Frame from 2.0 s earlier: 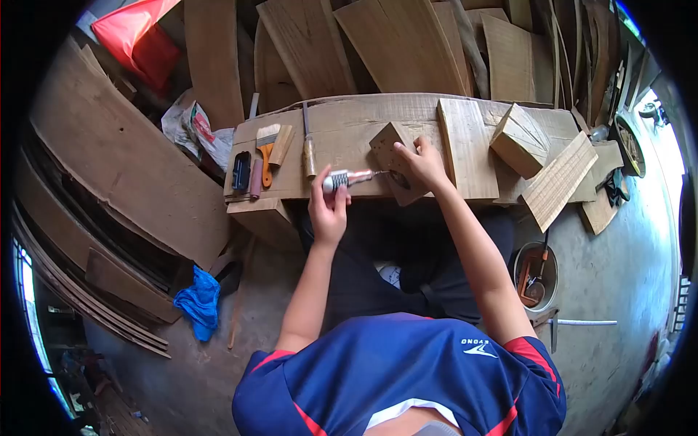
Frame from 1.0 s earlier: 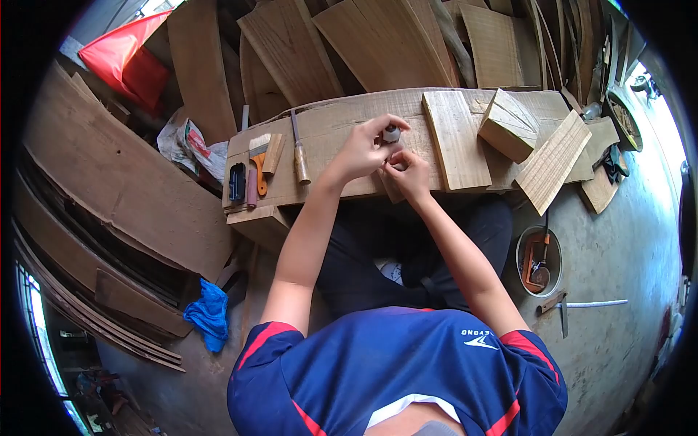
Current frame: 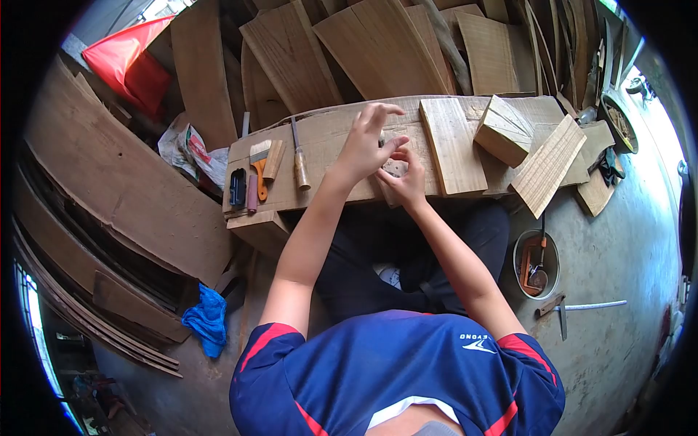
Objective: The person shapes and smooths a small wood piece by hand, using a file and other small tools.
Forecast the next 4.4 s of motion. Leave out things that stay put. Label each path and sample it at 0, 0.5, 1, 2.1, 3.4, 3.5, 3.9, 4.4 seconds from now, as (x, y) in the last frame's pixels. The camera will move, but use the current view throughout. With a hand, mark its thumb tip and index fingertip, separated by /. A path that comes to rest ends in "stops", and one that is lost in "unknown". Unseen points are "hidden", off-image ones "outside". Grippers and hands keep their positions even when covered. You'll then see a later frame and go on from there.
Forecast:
flag-patterned screwdriver: (382, 143) (384, 138) (376, 134) (365, 214) (358, 253) stops
small metal screw: hidden hidden hidden (375, 167) (385, 217) (386, 221) (380, 237) (390, 229)
left hand: (408, 139)/(399, 111) (391, 146)/(397, 131) (383, 138)/(380, 123) (381, 226)/(370, 219) (371, 273)/(368, 253) (371, 274)/(368, 254) (375, 276)/(370, 250) (378, 273)/(373, 248)
right hand: (376, 167)/(388, 153) (371, 165)/(383, 128) (379, 171)/(385, 150) (379, 186)/(377, 171) (381, 227)/(374, 207) (384, 229)/(379, 210) (385, 247)/(382, 227) (396, 235)/(398, 216)

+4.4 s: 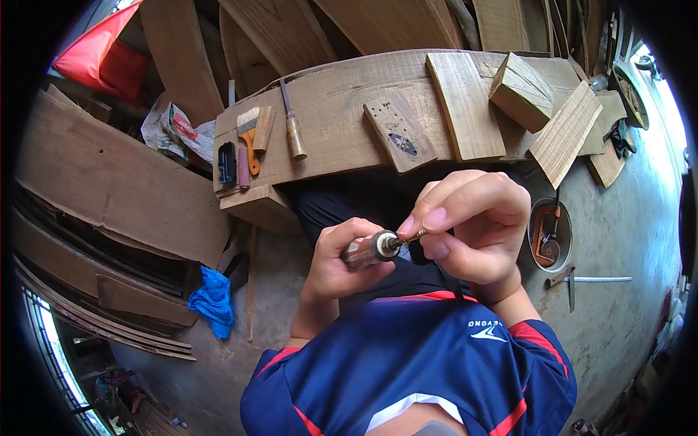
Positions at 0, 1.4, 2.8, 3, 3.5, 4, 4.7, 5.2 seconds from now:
flag-patterned screwdriver: (373, 249) (373, 251) (382, 249) (382, 254) (384, 309) (387, 318) (382, 247) (374, 229)
small metal screw: (416, 237) (430, 228) (446, 216) (447, 223) (465, 309) (459, 316) (455, 215) (431, 174)
left hand: (393, 267)/(387, 238) (389, 272)/(384, 245) (379, 275)/(389, 241) (378, 279)/(388, 245) (365, 327)/(386, 298) (367, 336)/(389, 310) (368, 266)/(387, 241) (376, 255)/(373, 217)
right hand: (422, 241)/(429, 221) (433, 234)/(455, 219) (461, 207)/(474, 196) (464, 213)/(478, 203) (478, 300)/(491, 304) (470, 316)/(482, 313) (461, 211)/(475, 190) (429, 187)/(420, 163)

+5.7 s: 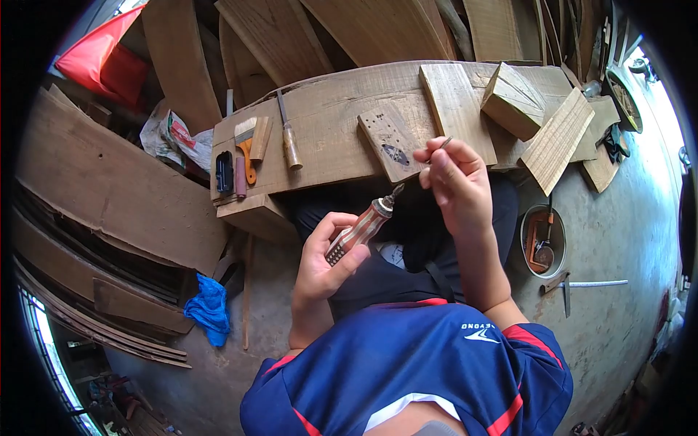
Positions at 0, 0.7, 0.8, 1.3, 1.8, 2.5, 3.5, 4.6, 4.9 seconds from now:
flag-patterned screwdriver: (363, 227) (347, 211) (348, 211) (355, 211) (387, 223) (382, 221) (365, 211) (375, 214) (379, 219)
small metal screw: (443, 146) (433, 156) (436, 159) (427, 148) (403, 157) (398, 162) (399, 163) (415, 159) (421, 158)
left hand: (365, 249)/(361, 222) (343, 230)/(348, 212) (342, 230)/(349, 212) (351, 233)/(355, 212) (393, 240)/(383, 214) (388, 236)/(378, 214) (370, 228)/(361, 210) (370, 227)/(376, 217) (370, 230)/(381, 221)
right hand: (437, 153)/(424, 144) (444, 152)/(432, 144) (446, 154)/(437, 149) (438, 144)/(429, 143) (416, 151)/(404, 156) (411, 154)/(398, 163) (414, 157)/(400, 159) (414, 166)/(404, 154) (418, 172)/(408, 157)

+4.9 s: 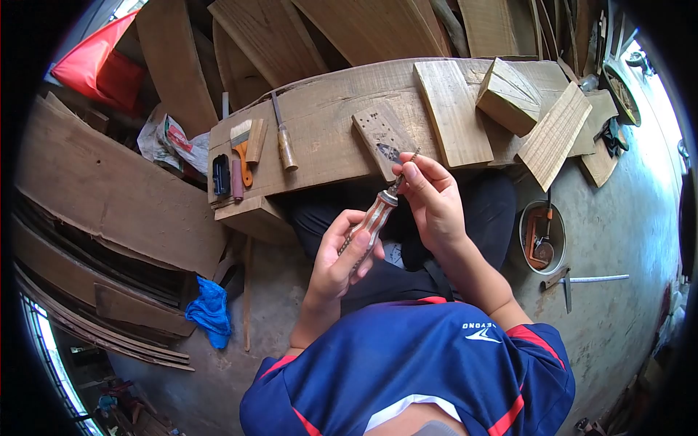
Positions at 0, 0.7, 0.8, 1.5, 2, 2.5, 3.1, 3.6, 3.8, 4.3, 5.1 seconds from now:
flag-patterned screwdriver: (372, 219) (380, 207) (374, 202) (363, 182) (375, 144) (394, 124) (400, 136) (392, 131) (393, 144) (389, 135) (387, 132)
small metal screw: (413, 157) (411, 164) (412, 165) (385, 166) hidden hidden hidden hidden hidden hidden hidden
left hand: (363, 230)/(375, 221) (384, 223)/(366, 203) (376, 221)/(359, 202) (364, 194)/(348, 169) (383, 154)/(366, 117) (400, 133)/(387, 92) (409, 146)/(404, 111) (399, 139)/(395, 112) (414, 144)/(403, 123) (407, 140)/(395, 107) (407, 128)/(400, 108)
right hand: (410, 171)/(400, 156) (416, 162)/(406, 155) (412, 167)/(399, 165) (387, 179)/(372, 165) (392, 176)/(384, 168) (394, 151)/(384, 105) (386, 147)/(389, 125) (398, 152)/(385, 124) (393, 155)/(390, 136) (382, 156)/(390, 133) (385, 152)/(382, 122)

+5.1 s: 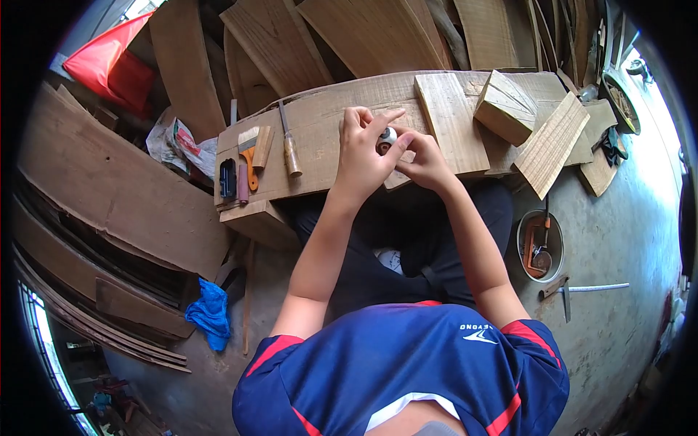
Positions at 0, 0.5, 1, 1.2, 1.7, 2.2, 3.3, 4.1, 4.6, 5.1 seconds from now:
left hand: (405, 136)/(398, 118) (408, 144)/(395, 141) (405, 141)/(388, 124) (401, 144)/(399, 119) (404, 137)/(390, 122) (404, 143)/(395, 133) (393, 140)/(386, 111) (392, 137)/(383, 105) (390, 141)/(382, 125) (398, 134)/(386, 130)
right hand: (385, 159)/(382, 131) (387, 170)/(382, 147) (380, 153)/(400, 143) (389, 164)/(383, 139) (380, 163)/(385, 146) (393, 164)/(386, 149) (387, 167)/(386, 160) (385, 169)/(386, 160) (385, 156)/(373, 132) (371, 160)/(376, 139)

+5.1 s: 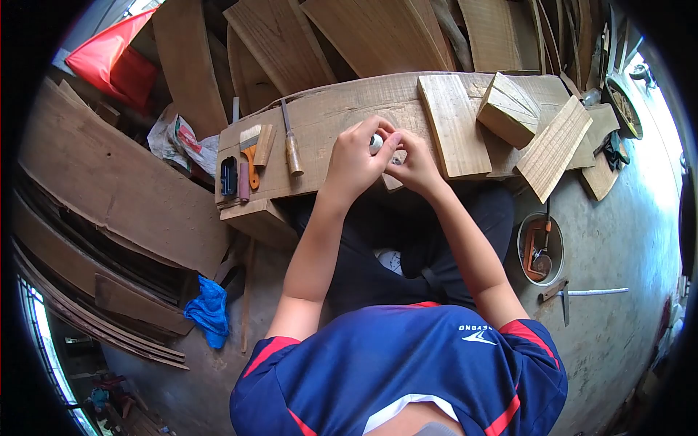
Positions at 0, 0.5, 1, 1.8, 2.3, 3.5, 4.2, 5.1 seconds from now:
flag-patterned screwdriver: (375, 144) (349, 197) (269, 173) (279, 156) stops
small wood block with holes: (394, 162) (394, 162) (394, 162) (394, 162) (394, 162) (378, 115) (389, 102) (384, 116)
wooden-handled metal file: (290, 136) (290, 136) (290, 136) (290, 136) (299, 132) (369, 171) (378, 165) (374, 161)
left hand: (400, 136)/(389, 130) (338, 199)/(335, 199) (265, 180)/(264, 177) (283, 158)/(275, 157) (307, 145)/(295, 141) (358, 211)/(354, 183) (370, 202)/(373, 172) (368, 198)/(367, 169)
right hand: (373, 161)/(379, 139) (384, 185)/(396, 160) (388, 189)/(397, 164) (391, 193)/(398, 164) (389, 194)/(399, 168) (373, 184)/(414, 137) stops

